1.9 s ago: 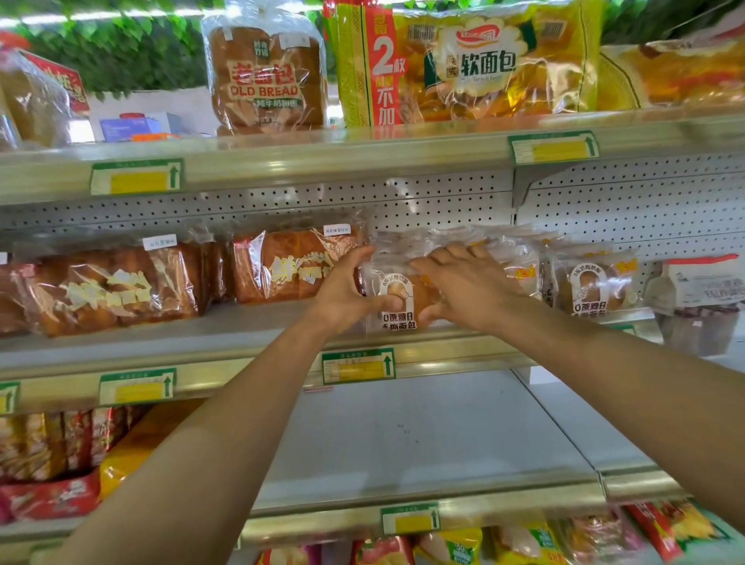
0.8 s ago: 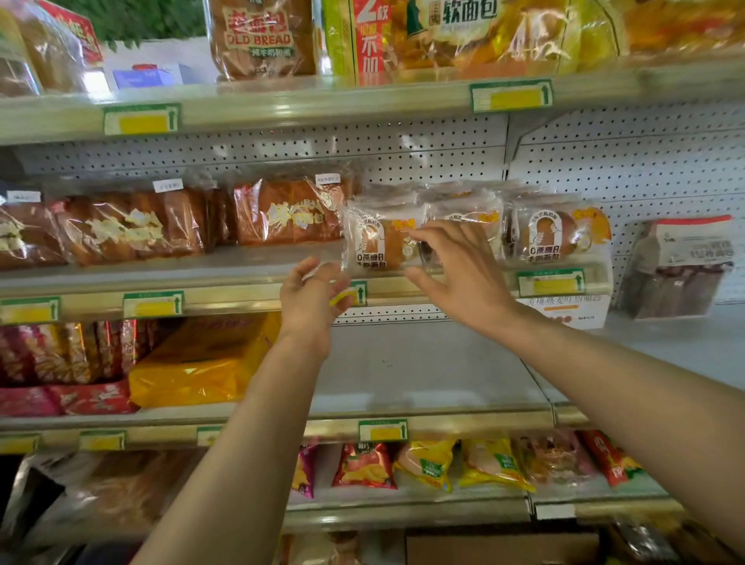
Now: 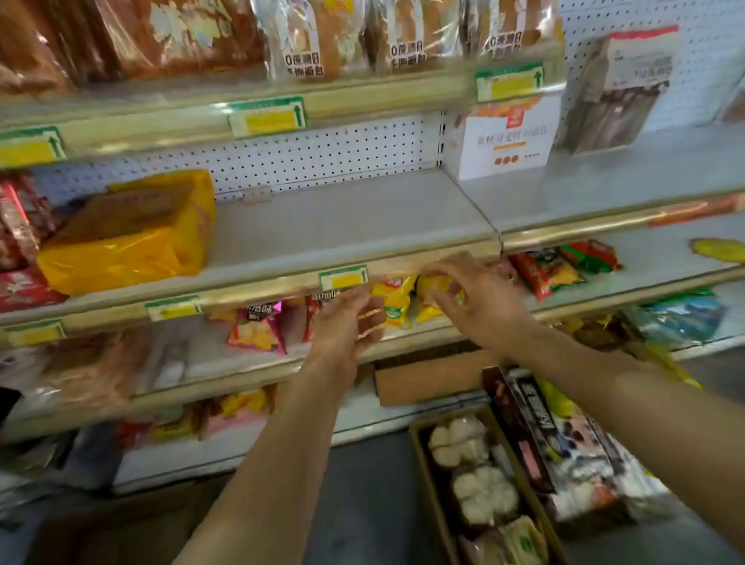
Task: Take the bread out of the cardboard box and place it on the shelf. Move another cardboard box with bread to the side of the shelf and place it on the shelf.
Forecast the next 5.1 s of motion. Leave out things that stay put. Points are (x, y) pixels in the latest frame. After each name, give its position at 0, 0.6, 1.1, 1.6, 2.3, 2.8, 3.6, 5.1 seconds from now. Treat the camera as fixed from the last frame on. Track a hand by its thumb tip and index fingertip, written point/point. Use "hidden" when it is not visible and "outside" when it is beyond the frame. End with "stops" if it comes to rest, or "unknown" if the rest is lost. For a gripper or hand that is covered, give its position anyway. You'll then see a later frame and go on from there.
Old Bread loaf in tied clear bag: (485, 494) (485, 494) (488, 494) (485, 499) (507, 480) (550, 424) (496, 132) hidden
left hand: (368, 290)/(372, 289) (449, 447)/(456, 444) (481, 517)/(467, 506) (465, 507)/(459, 498) (471, 456)/(468, 454) (463, 387)/(432, 371) (297, 320)/(379, 289) unknown
right hand: (432, 292)/(425, 270) (515, 442)/(508, 436) (516, 515)/(505, 481) (508, 495)/(499, 492) (509, 444)/(508, 440) (545, 337)/(561, 344) unknown

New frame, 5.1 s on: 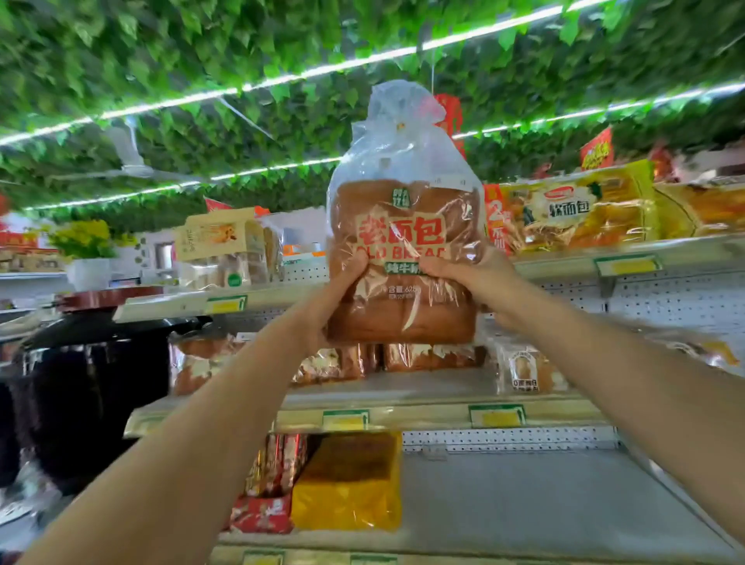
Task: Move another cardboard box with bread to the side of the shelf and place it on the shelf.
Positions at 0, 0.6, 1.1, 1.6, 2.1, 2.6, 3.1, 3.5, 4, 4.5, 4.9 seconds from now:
Old Bread loaf in tied clear bag: (404, 239) (397, 171) (415, 203) (422, 211) (426, 201) stops
left hand: (371, 257)/(378, 290) (371, 180)/(376, 208) (397, 210)/(401, 234) (401, 219)/(404, 242) (396, 276)/(406, 281) (494, 469)/(509, 483) outside outside outside outside outside
right hand: (417, 262)/(442, 235) (412, 185)/(428, 177) (421, 211)/(444, 202) (424, 218)/(449, 214) (453, 261)/(450, 277) (544, 476)/(551, 493) outside outside outside outside outside

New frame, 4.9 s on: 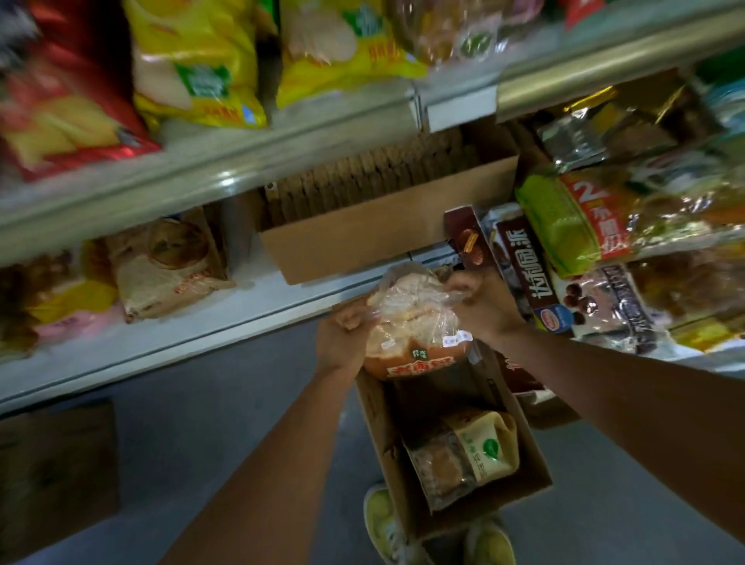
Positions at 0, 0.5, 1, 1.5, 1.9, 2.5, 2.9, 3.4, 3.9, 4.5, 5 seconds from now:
Old Bread loaf in tied clear bag: (414, 328) (446, 240) hidden hidden hidden hidden hidden hidden hidden hidden hidden
left hand: (378, 319)/(376, 309) (256, 105)/(246, 122) unknown
right hand: (445, 307)/(434, 294) outside unknown

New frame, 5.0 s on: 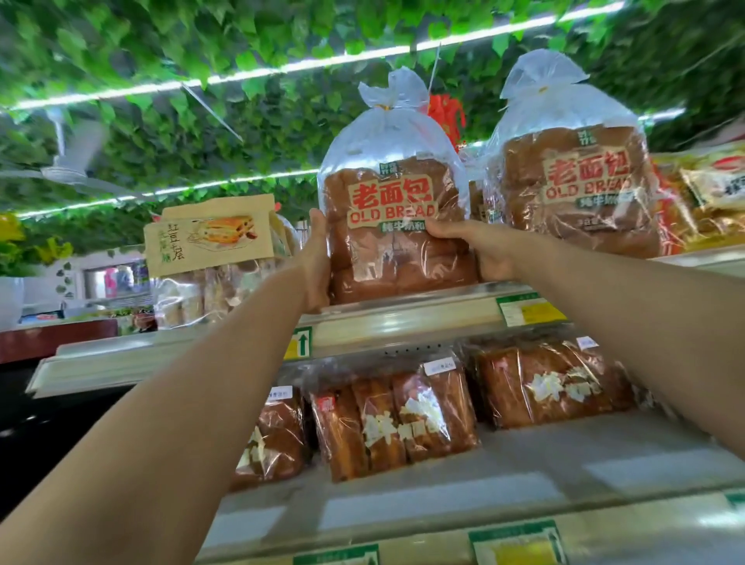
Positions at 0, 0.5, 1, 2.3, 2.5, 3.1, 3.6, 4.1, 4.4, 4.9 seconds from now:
Old Bread loaf in tied clear bag: (396, 212) (395, 210) (465, 228) stops
left hand: (319, 206)/(370, 253) (304, 198)/(293, 221) (541, 270)/(552, 266) outside outside unknown
right hand: (421, 228)/(420, 244) (442, 205)/(469, 203) (660, 250)/(643, 259) outside outside unknown

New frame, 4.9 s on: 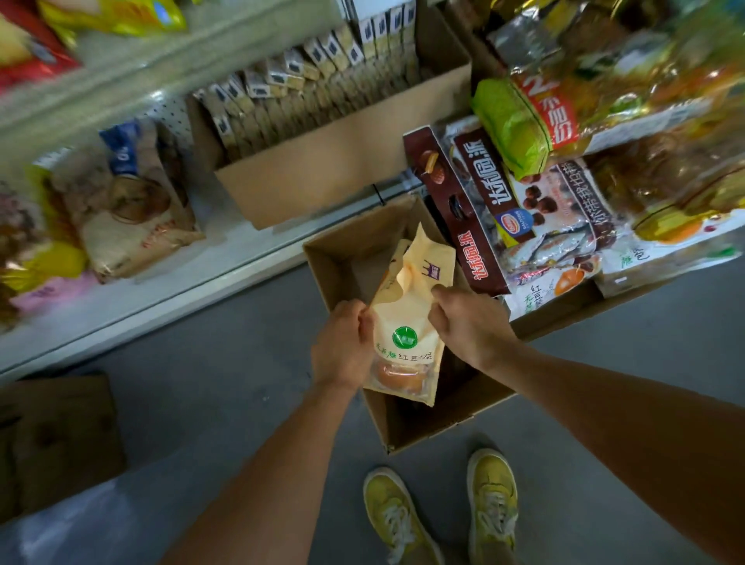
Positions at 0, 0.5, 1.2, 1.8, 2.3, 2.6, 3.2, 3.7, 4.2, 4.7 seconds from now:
left hand: (370, 305)/(371, 316) (376, 214)/(381, 240) unknown
right hand: (429, 298)/(433, 298) (386, 272)/(392, 267) unknown

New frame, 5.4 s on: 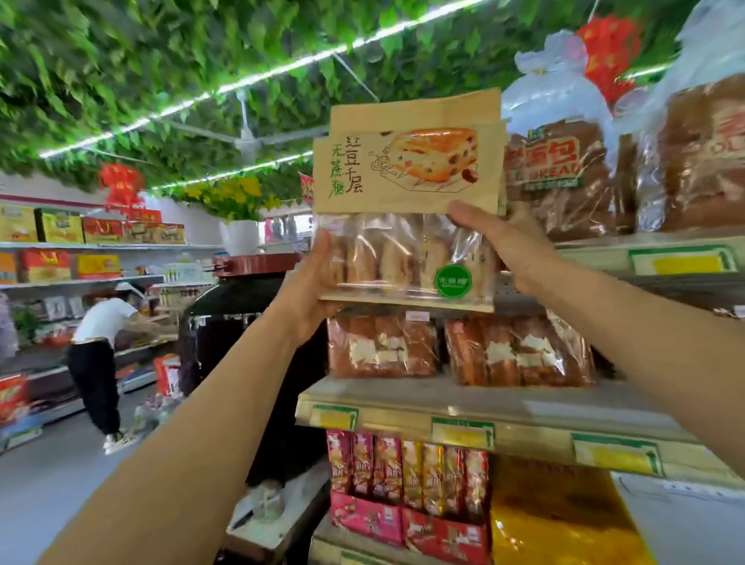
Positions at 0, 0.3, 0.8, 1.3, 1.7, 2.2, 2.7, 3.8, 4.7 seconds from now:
tan red-bean layer cake bag: (410, 204) (378, 158) (387, 174) (390, 195) (389, 195) (391, 202) (391, 202) hidden hidden
left hand: (323, 229)/(361, 245) (307, 186)/(339, 210) (354, 189)/(353, 215) (346, 198)/(347, 214) (337, 199)/(335, 218) (366, 258)/(372, 259) (564, 352)/(579, 356) unknown
right hand: (448, 203)/(470, 204) (406, 156)/(433, 161) (412, 180)/(430, 168) (414, 197)/(422, 196) (416, 198)/(443, 190) (441, 236)/(446, 224) (651, 331)/(659, 361) unknown

